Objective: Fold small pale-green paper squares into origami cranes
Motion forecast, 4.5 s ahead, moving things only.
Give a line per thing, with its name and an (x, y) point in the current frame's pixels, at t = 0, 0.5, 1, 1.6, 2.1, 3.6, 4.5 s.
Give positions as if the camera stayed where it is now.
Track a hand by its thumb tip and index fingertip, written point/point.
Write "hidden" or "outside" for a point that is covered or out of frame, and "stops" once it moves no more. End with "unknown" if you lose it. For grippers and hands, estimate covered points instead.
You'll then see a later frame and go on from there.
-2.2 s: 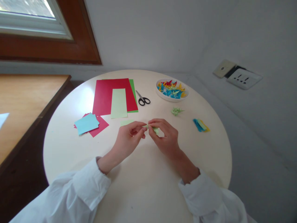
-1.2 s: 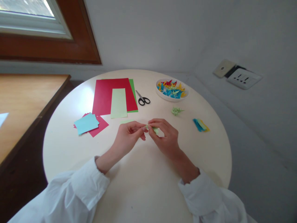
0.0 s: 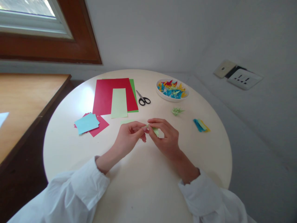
partly folded pale-green paper crane: (150, 128) (150, 128) (152, 127) (147, 120) (144, 122) (137, 126) (138, 126)
left hand: (150, 128)/(150, 130) (150, 128)/(149, 132) (149, 128)/(146, 133) (144, 122)/(142, 130) (143, 123)/(141, 128) (142, 126)/(141, 125) (146, 125)/(140, 129)
right hand: (150, 128)/(149, 129) (150, 128)/(148, 128) (150, 127)/(148, 127) (153, 123)/(151, 121) (148, 126)/(145, 126) (147, 127)/(146, 127) (147, 129)/(147, 130)

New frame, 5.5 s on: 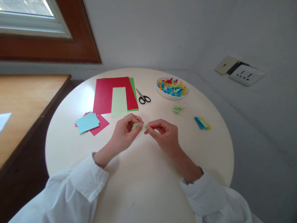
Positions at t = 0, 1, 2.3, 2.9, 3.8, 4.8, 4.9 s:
partly folded pale-green paper crane: (139, 125) (139, 125) (140, 124) (146, 122) (145, 123) (142, 125) (142, 125)
right hand: (146, 127)/(148, 129) (146, 127)/(148, 129) (145, 125)/(146, 129) (147, 122)/(147, 125) (145, 124)/(146, 128) (147, 126)/(140, 125) (146, 126)/(139, 125)

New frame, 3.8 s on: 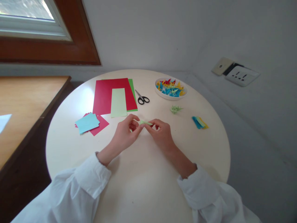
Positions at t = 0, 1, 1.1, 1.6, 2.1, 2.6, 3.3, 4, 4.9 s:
left hand: (144, 125)/(139, 123) (142, 126)/(137, 125) (141, 126)/(137, 124) (141, 126)/(138, 124) (143, 125)/(138, 123) (137, 124)/(137, 122) (139, 123)/(139, 123) (142, 128)/(143, 119) (141, 124)/(143, 125)
right hand: (144, 124)/(146, 128) (146, 126)/(139, 125) (146, 126)/(138, 125) (145, 125)/(136, 124) (145, 125)/(136, 123) (147, 122)/(146, 118) (147, 123)/(147, 125) (149, 121)/(150, 124) (144, 127)/(148, 123)

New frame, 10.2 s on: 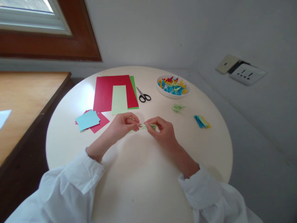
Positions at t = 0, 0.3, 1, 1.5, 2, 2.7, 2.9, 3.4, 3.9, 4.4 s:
left hand: (142, 125)/(139, 124) (145, 125)/(142, 125) (146, 126)/(142, 126) (146, 124)/(144, 124) (147, 125)/(142, 124) (146, 124)/(141, 123) (147, 123)/(141, 122) (148, 122)/(141, 123) (147, 121)/(141, 123) (146, 119)/(143, 119)

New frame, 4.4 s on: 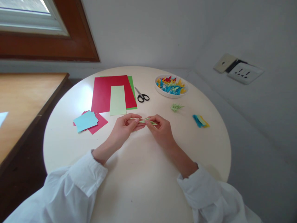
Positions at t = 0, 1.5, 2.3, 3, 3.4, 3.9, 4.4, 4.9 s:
partly folded pale-green paper crane: (145, 121) (140, 119) (137, 121) stops
left hand: (144, 119)/(142, 119) (140, 121)/(138, 111) (139, 121)/(139, 121) stops
right hand: (146, 121)/(148, 124) (147, 121)/(143, 120) (144, 122)/(144, 121) (143, 122)/(144, 122) (143, 121)/(144, 124) stops

